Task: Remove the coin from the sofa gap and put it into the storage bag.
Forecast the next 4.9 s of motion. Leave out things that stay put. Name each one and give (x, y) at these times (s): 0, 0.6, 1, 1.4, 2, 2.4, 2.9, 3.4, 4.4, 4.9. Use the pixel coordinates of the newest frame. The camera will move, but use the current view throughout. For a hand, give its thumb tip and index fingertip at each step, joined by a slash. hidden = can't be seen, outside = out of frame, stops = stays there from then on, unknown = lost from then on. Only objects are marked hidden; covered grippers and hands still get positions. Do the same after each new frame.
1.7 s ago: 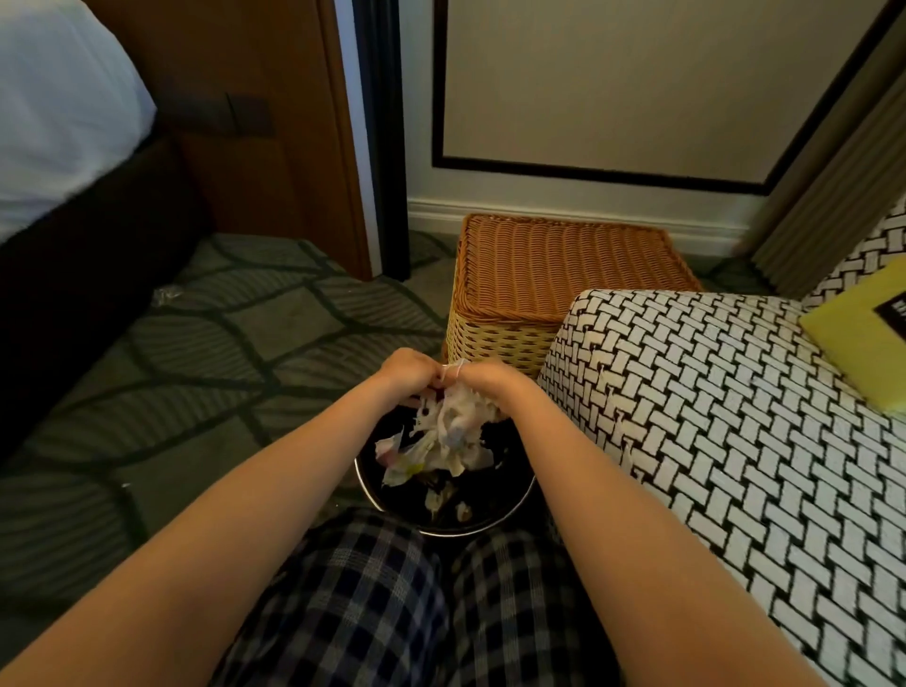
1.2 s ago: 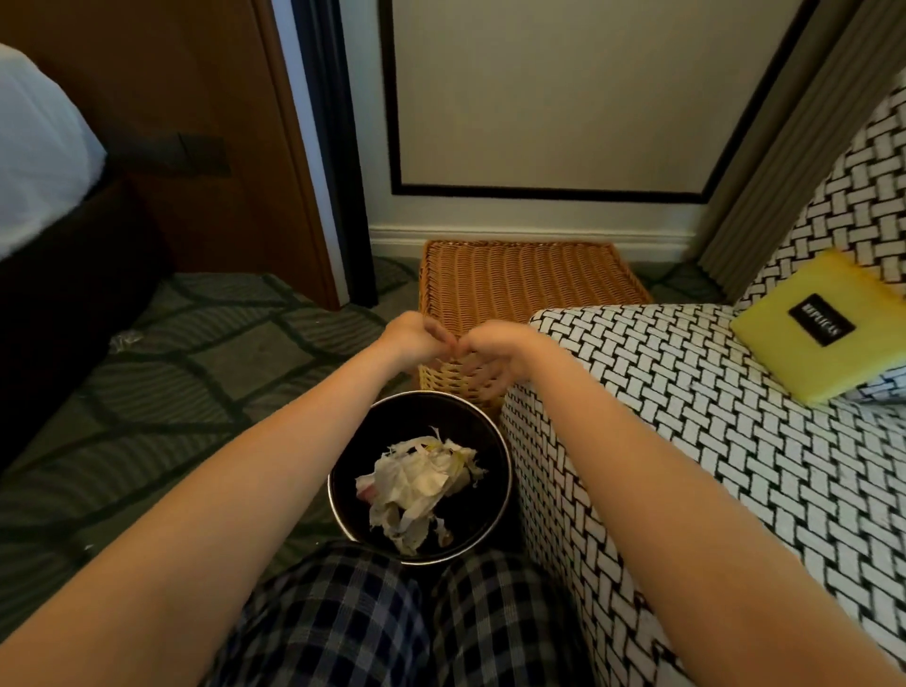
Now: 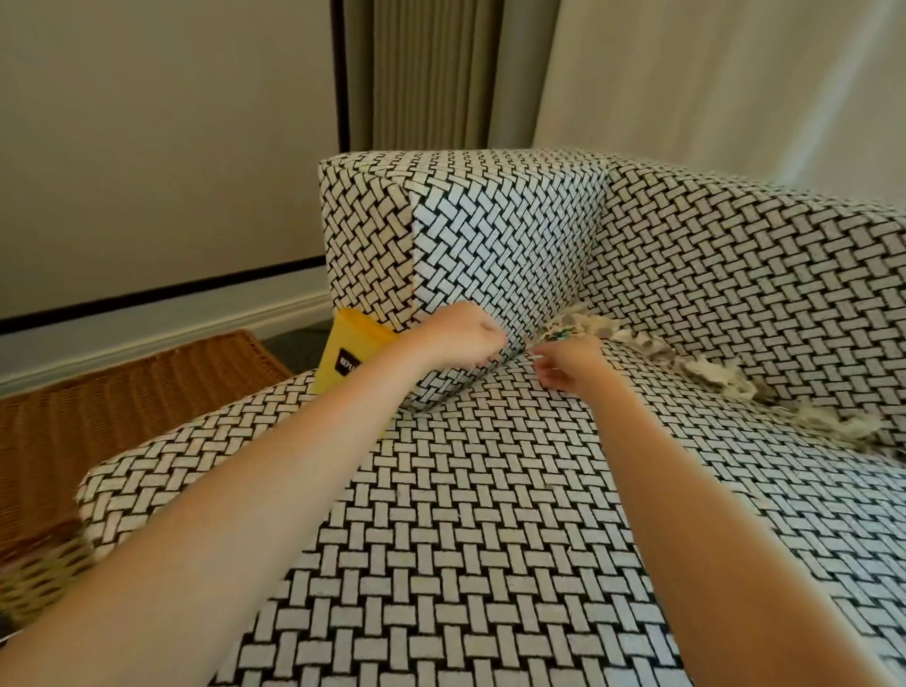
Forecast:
handful of silver coins: hidden hidden hidden hidden hidden hidden hidden hidden (563, 341) (540, 342)
left hand: (498, 334)/(513, 350) (507, 371)/(501, 352) (512, 368)/(506, 352) (520, 373)/(510, 350) (530, 367)/(512, 359) (540, 364)/(526, 349) (529, 366)/(529, 374) (535, 373)/(532, 344) (554, 328)/(560, 345) (538, 337)/(553, 327)
right hand: (535, 354)/(537, 352) (505, 339)/(532, 349) (520, 343)/(532, 346) (517, 349)/(527, 342) (511, 364)/(521, 368) (514, 350)/(517, 353) (519, 346)/(520, 354) (531, 348)/(529, 346) (581, 331)/(580, 325) (547, 318)/(549, 312)

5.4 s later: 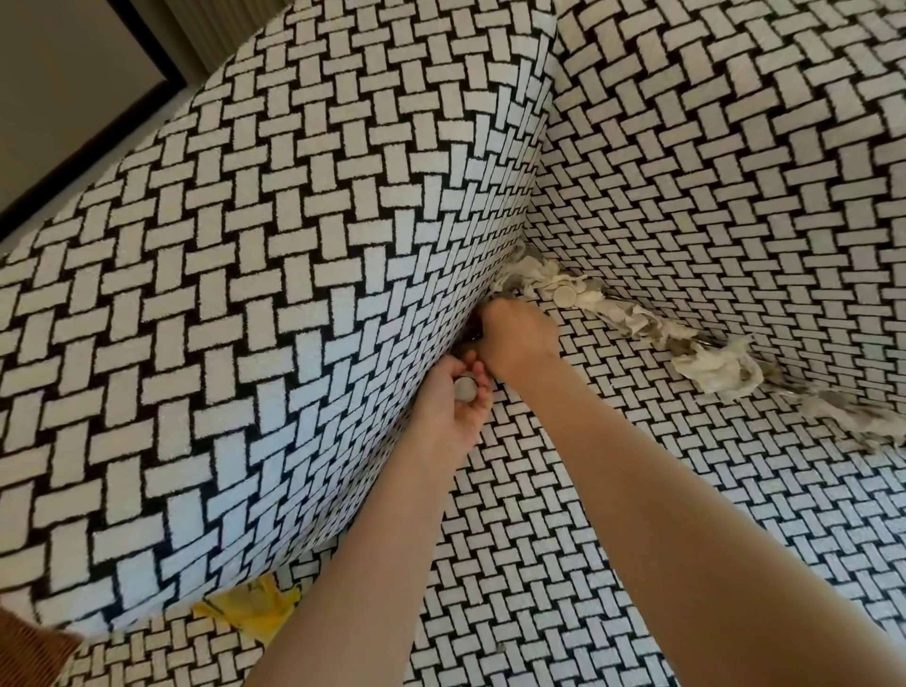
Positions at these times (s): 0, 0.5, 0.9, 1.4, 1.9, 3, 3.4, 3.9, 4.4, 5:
handful of silver coins: (464, 388) (464, 388) (476, 387) (478, 383) (481, 378) (495, 364) (511, 353) (532, 338) (521, 336) (536, 344)
left hand: (473, 365)/(476, 357) (474, 365)/(472, 356) (479, 384)/(488, 349) (492, 348)/(512, 337) (488, 356)/(495, 342) (497, 337)/(509, 319) (535, 324)/(551, 302) (531, 316)/(553, 307) (529, 311)/(555, 301) (542, 321)/(568, 309)
right hand: (479, 329)/(485, 320) (491, 317)/(483, 308) (519, 345)/(519, 303) (498, 361)/(484, 316) (505, 310)/(505, 299) (538, 312)/(541, 284) (534, 338)/(555, 338) (546, 311)/(534, 303) (566, 293)/(580, 299) (592, 308)/(587, 301)

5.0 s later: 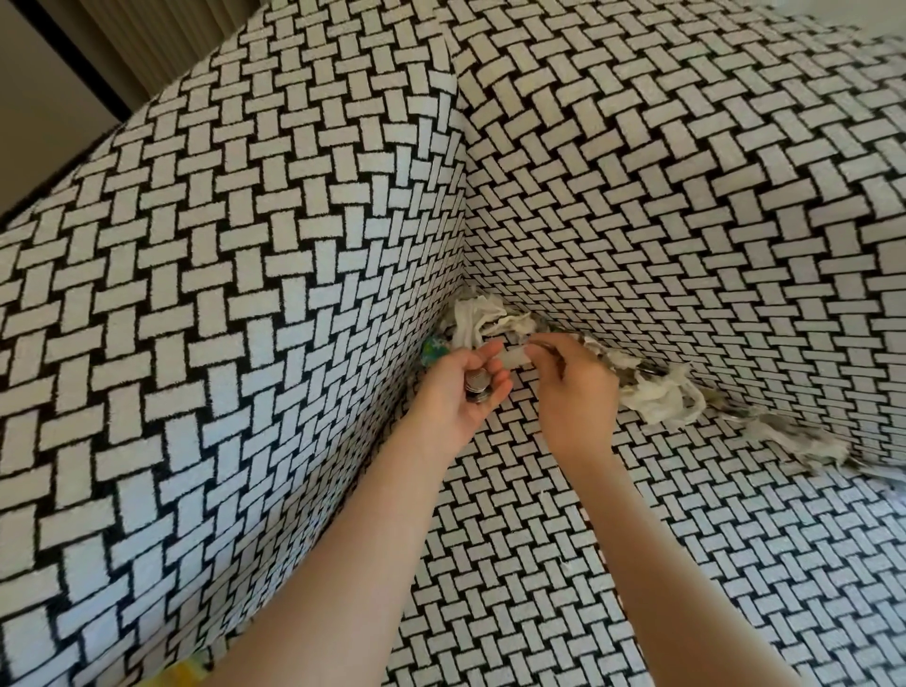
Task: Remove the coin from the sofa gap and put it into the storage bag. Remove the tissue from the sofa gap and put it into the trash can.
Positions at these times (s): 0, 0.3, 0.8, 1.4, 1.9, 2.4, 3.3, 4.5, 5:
handful of silver coins: (478, 382) (486, 381) (436, 500) (302, 615) outside outside hidden hidden hidden
yellow storage bag with black label: (173, 677) (173, 677) (173, 677) (173, 677) (159, 686) outside outside stops
left hand: (484, 359)/(507, 346) (472, 347)/(510, 339) (389, 470)/(431, 441) outside (90, 648)/(91, 626) (128, 666)/outside (365, 541)/(382, 491) (428, 416)/(444, 387) (425, 410)/(438, 389)
right hand: (532, 344)/(529, 336) (522, 340)/(502, 349) (465, 456)/(445, 449) (244, 684)/outside outside outside (382, 515)/(359, 516) (417, 347)/(458, 279) (466, 314)/(456, 303)

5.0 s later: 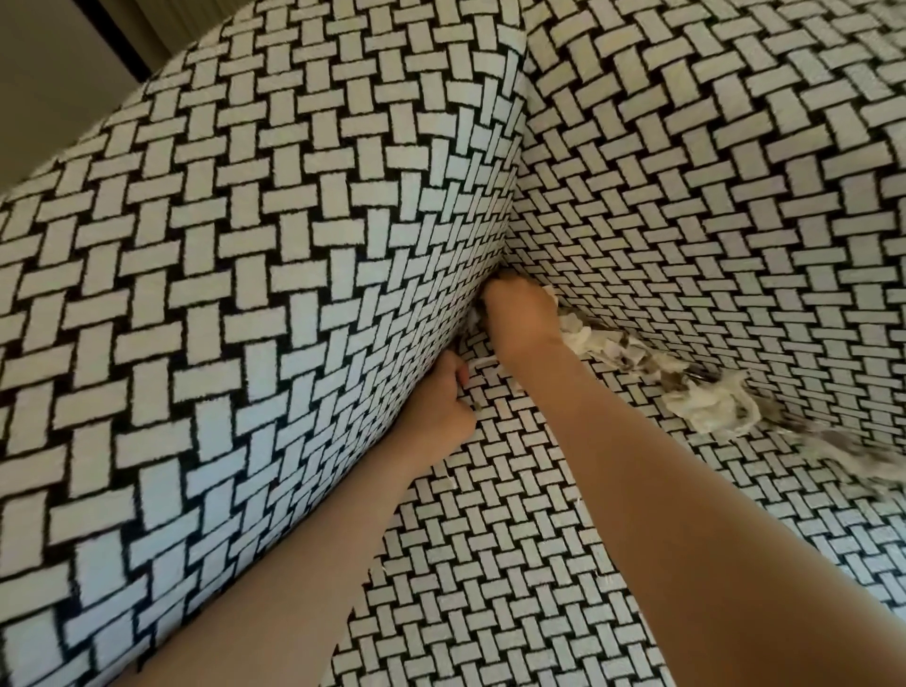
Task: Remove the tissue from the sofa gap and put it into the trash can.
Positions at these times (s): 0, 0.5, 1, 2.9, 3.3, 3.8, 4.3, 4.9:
white tissue wad with colored marks: hidden (503, 327) (545, 372) (516, 363) (566, 342) (528, 356) (476, 348) (461, 381)
left hand: (453, 405)/(468, 383) (467, 402)/(479, 368) (545, 408)/(532, 308) (519, 363)/(516, 320) (587, 322)/(582, 338) (544, 348)/(559, 359) (528, 316)/(571, 320) (469, 378)/(484, 387)
right hand: (501, 306)/(491, 293) (519, 322)/(515, 311) (565, 378)/(555, 365) (560, 368)/(527, 372) (547, 317)/(531, 333) (576, 338)/(564, 336) (548, 312)/(538, 308) (558, 430)/(563, 386)

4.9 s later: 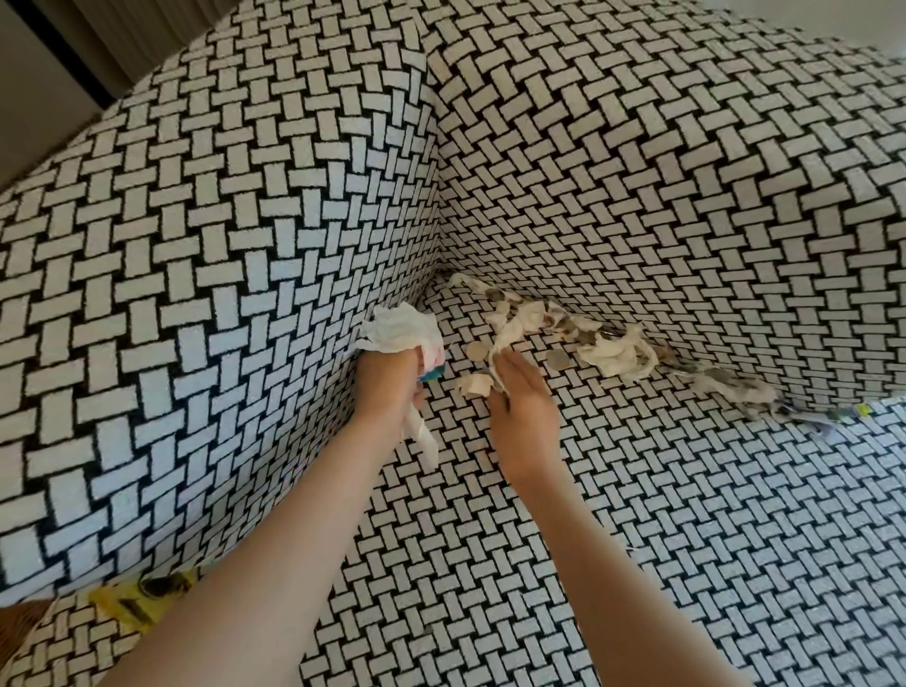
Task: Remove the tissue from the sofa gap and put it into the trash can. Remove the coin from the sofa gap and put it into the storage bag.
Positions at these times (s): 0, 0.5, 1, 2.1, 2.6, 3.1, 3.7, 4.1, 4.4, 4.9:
white tissue wad with colored marks: (405, 343) (453, 373) (479, 339) outside outside outside outside stops
left hand: (414, 343)/(424, 347) (445, 358)/(442, 342) (441, 337)/(452, 327) (147, 686)/outside outside outside outside outside outside (379, 452)/(387, 471)
right hand: (494, 384)/(497, 348) (555, 346)/(546, 343) (560, 295)/(560, 289) outside outside outside outside outside (413, 633)/(384, 612) (486, 432)/(466, 413)

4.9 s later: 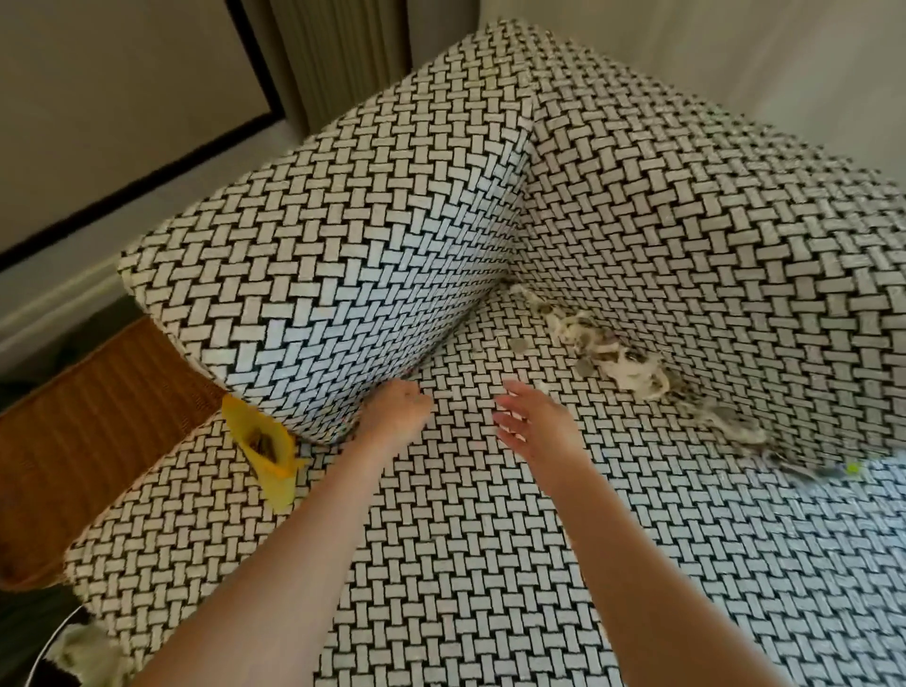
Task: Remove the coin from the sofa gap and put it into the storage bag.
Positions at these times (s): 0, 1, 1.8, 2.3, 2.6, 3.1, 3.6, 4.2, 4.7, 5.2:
small white tissue scrap: hidden hidden hidden (585, 318) (585, 318) (585, 318) (585, 318) (568, 326) (561, 331) (546, 363)
left hand: (428, 395)/(431, 410) (483, 344)/(494, 316) (541, 305)/(545, 299) (535, 304)/(547, 303) (546, 310)/(554, 312) (556, 301)/(550, 310) (537, 287)/(539, 292) (542, 314)/(565, 305) (554, 320)/(562, 322) (576, 344)/(572, 322)
right hand: (512, 399)/(501, 383) (535, 338)/(528, 303) (571, 351)/(586, 333) (597, 338)/(594, 329) (596, 344)/(594, 331) (583, 351)/(584, 362) (600, 325)/(585, 328) (555, 331)/(560, 322) (597, 341)/(596, 340) (611, 343)/(619, 351)

